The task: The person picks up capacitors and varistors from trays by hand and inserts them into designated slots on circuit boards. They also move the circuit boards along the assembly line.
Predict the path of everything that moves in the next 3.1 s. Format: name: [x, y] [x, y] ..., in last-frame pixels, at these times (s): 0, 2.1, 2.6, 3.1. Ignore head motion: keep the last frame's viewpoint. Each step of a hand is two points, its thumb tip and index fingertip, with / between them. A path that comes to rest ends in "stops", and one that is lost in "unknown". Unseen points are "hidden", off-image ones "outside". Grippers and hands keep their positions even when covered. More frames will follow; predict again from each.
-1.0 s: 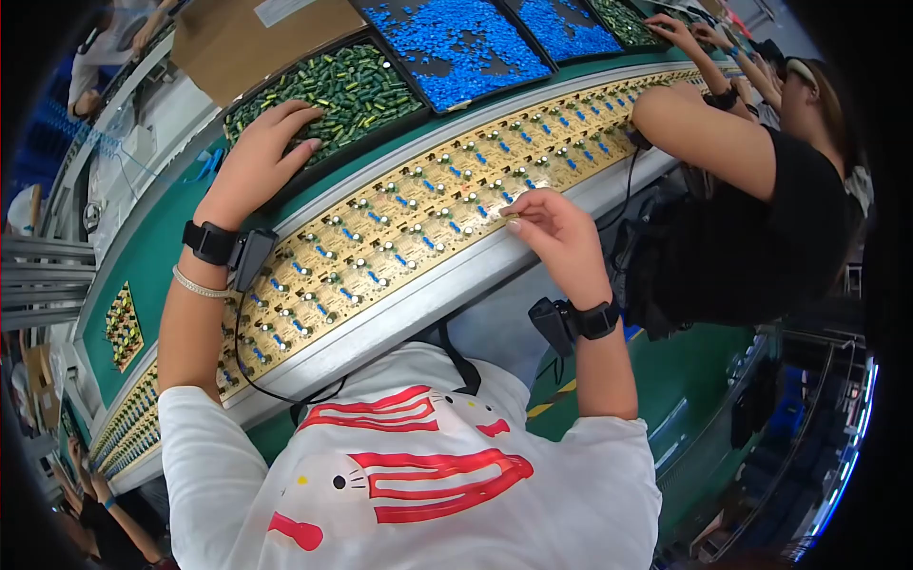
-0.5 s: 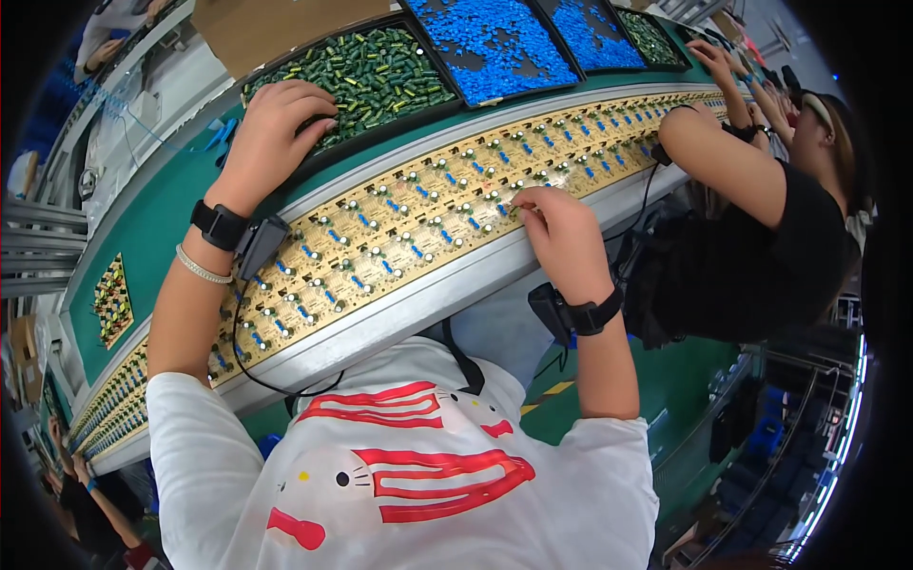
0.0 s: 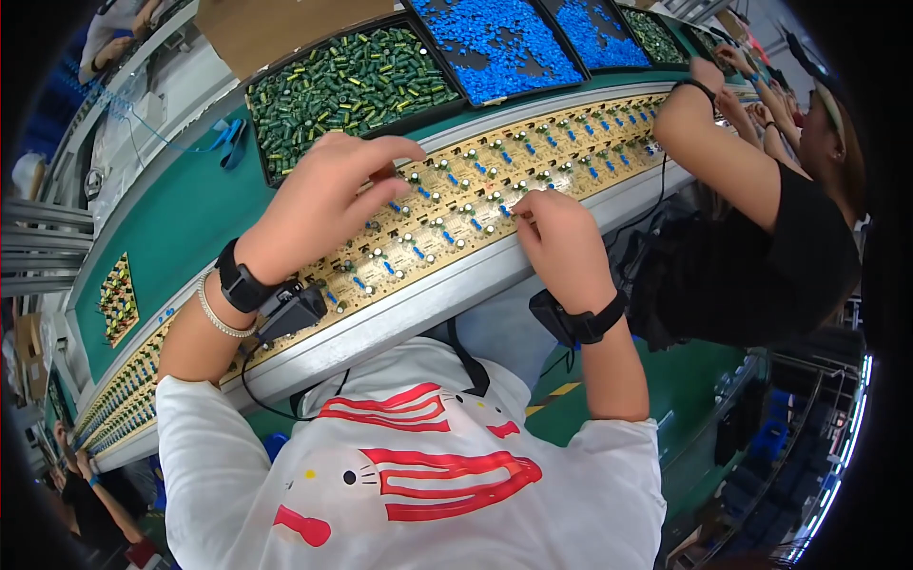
green capacitor: [398, 172] [344, 378] [332, 386] [309, 383]
left hand: [403, 186]/[409, 169] [331, 383]/[344, 369] [321, 391]/[330, 381] [305, 392]/[310, 378]

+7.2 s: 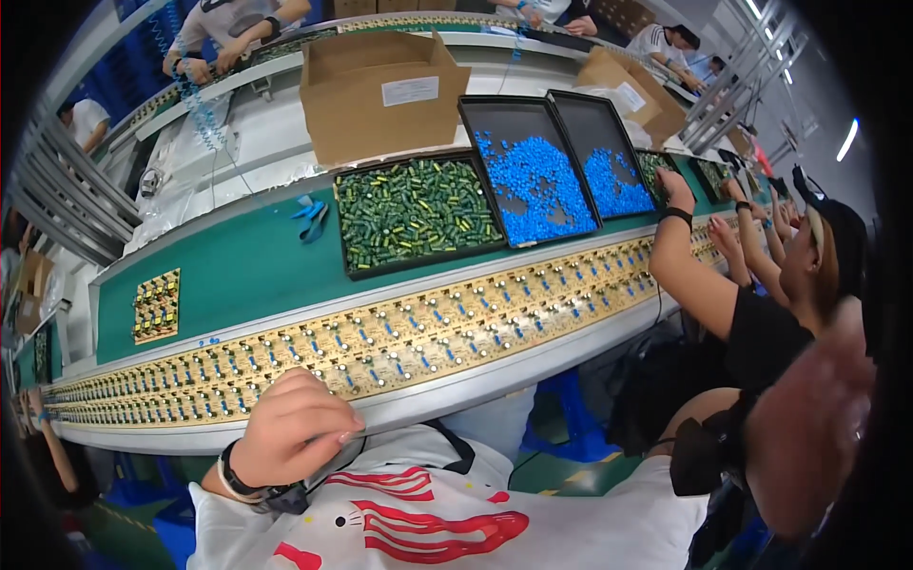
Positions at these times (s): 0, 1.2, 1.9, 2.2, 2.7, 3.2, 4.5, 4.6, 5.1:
green capacitor: hidden [548, 272] [560, 344] [555, 346] [538, 347] [525, 347] hidden hidden hidden
left hand: [344, 432]/[354, 425] [473, 315]/[466, 318] [493, 310]/[505, 305] [492, 313]/[504, 307] [389, 228]/[394, 204] [395, 217]/[395, 211] [455, 329]/[474, 321] stops

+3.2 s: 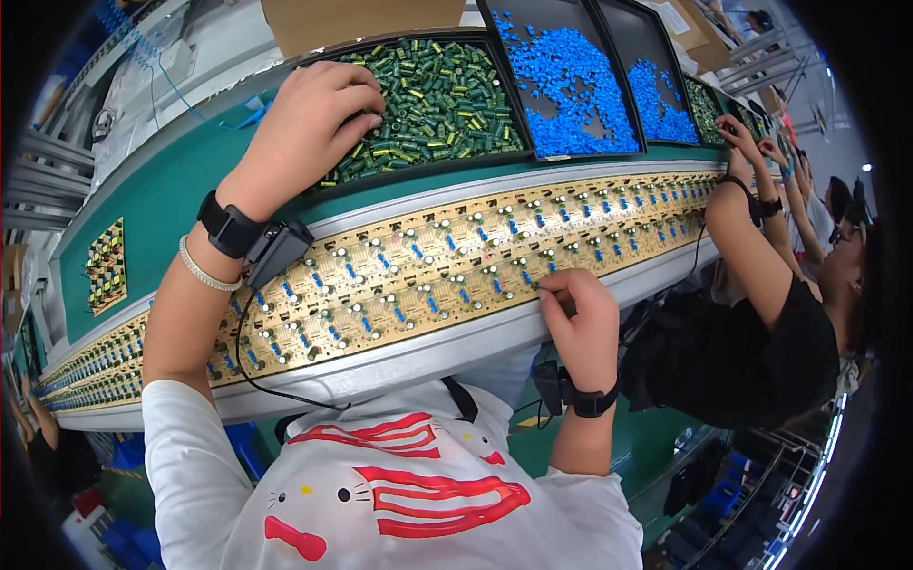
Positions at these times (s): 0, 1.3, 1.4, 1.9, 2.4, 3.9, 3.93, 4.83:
green capacitor: hidden hidden hidden hidden hidden [497, 95] [508, 91] [549, 281]
left hand: [372, 111]/[373, 104] [453, 267]/[479, 257] [450, 268]/[476, 258] [450, 268]/[474, 263] [461, 257]/[483, 253] [517, 239]/[527, 234] [516, 240]/[527, 235] [535, 130]/[532, 133]
right hand: [547, 296]/[549, 282] [549, 293]/[527, 265] [548, 292]/[526, 260] [533, 302]/[517, 259] [516, 305]/[498, 276] [507, 102]/[490, 97] [515, 104]/[500, 95] [559, 288]/[554, 275]

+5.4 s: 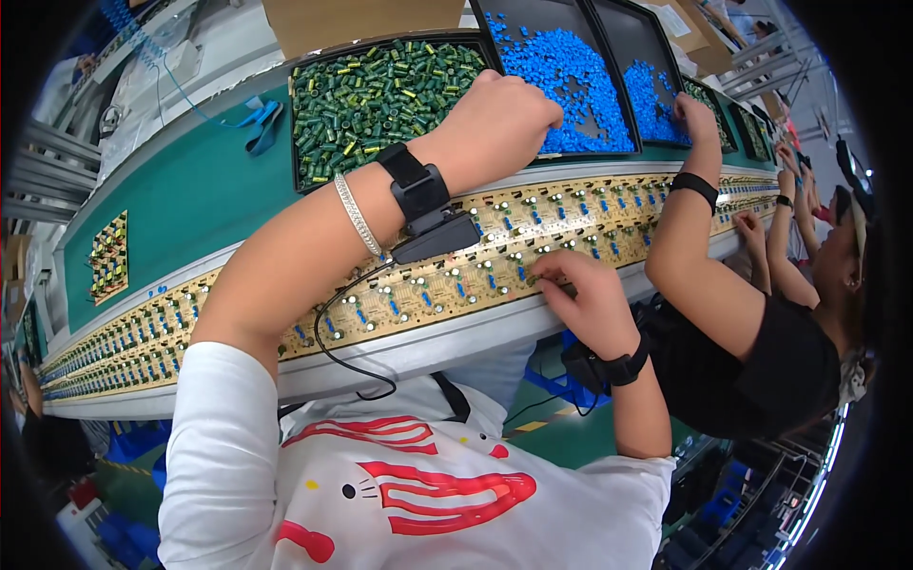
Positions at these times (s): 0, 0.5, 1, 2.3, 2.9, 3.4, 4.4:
blue disc varistor: hidden hidden hidden [552, 109] [600, 142] [536, 267] hidden
left hand: [541, 127]/[547, 125] [545, 144]/[552, 147] [513, 200]/[527, 191] [520, 257]/[529, 260] [486, 211]/[523, 200] [383, 124]/[387, 112] [471, 236]/[495, 233]
right hand: [544, 285]/[537, 272] [543, 285]/[540, 274] [531, 289]/[525, 277] [551, 106]/[554, 104] [600, 157]/[597, 145] [545, 274]/[544, 261] [557, 199]/[556, 193]

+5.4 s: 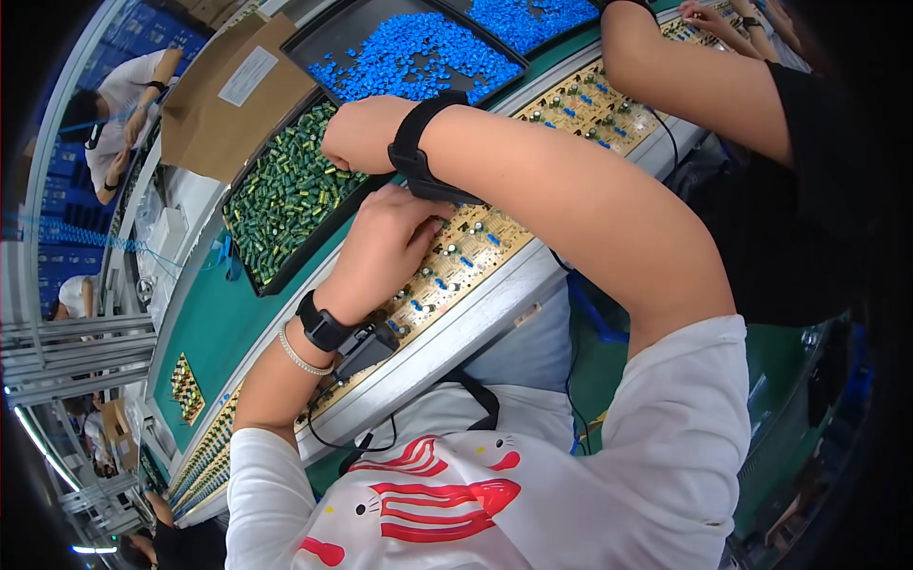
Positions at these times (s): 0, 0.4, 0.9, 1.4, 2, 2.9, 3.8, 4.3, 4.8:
green capacitor: hidden hidden [494, 166] [491, 265] [488, 262] hidden hidden hidden hidden
left hand: [432, 228]/[444, 216] [430, 232]/[444, 223] [318, 206]/[322, 184] [295, 210]/[295, 200] [316, 236]/[317, 228] [399, 273]/[409, 259] [441, 219]/[454, 208] [440, 238]/[461, 217] [283, 224]/[275, 195]
right hand: [360, 157]/[353, 161] [351, 142]/[344, 144] [450, 172]/[456, 163] [506, 270]/[489, 262] [493, 260]/[494, 253] [459, 224]/[447, 201] [375, 139]/[363, 144] [362, 149]/[361, 148] [358, 148]/[362, 138]

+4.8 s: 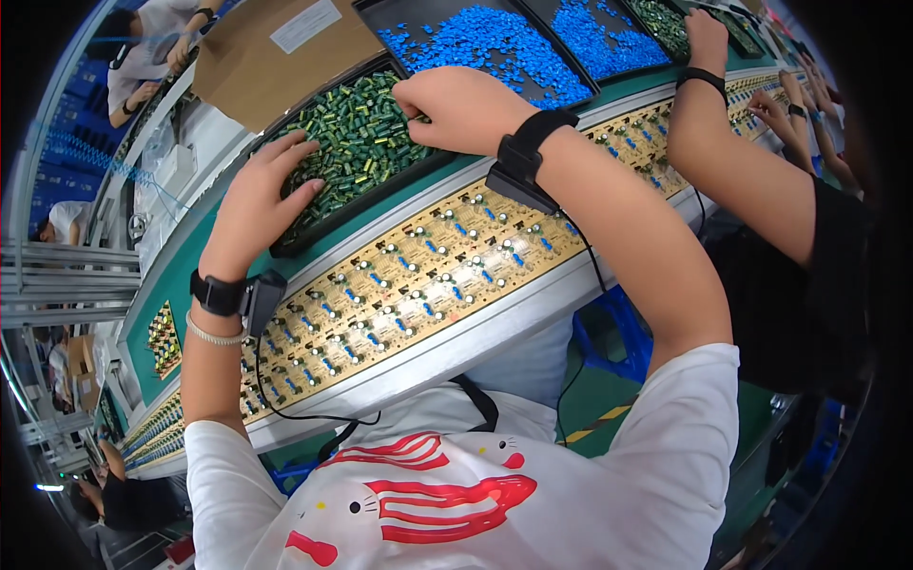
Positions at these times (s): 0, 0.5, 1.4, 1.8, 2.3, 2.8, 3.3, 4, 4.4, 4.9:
green capacitor: hidden hidden hidden hidden [420, 204] [446, 252] hidden hidden hidden hidden
green capacitor: hidden hidden hidden hidden hidden hidden hidden [614, 233] [615, 254] [610, 259]
left hand: [318, 182]/[315, 150] [324, 169]/[325, 157] [326, 170]/[327, 156] [327, 164]/[330, 145] [409, 214]/[426, 198] [433, 245]/[449, 240] [437, 278]/[430, 270] [497, 218]/[501, 211] [495, 213]/[506, 208] [483, 217]/[513, 211]
right hand: [416, 124]/[423, 115] [486, 124]/[474, 109] [541, 261]/[542, 255] [535, 265]/[540, 260] [539, 162]/[535, 155] [423, 128]/[418, 128] [403, 138]/[401, 131] [606, 238]/[595, 229] [607, 259]/[598, 251] [603, 264]/[596, 255]

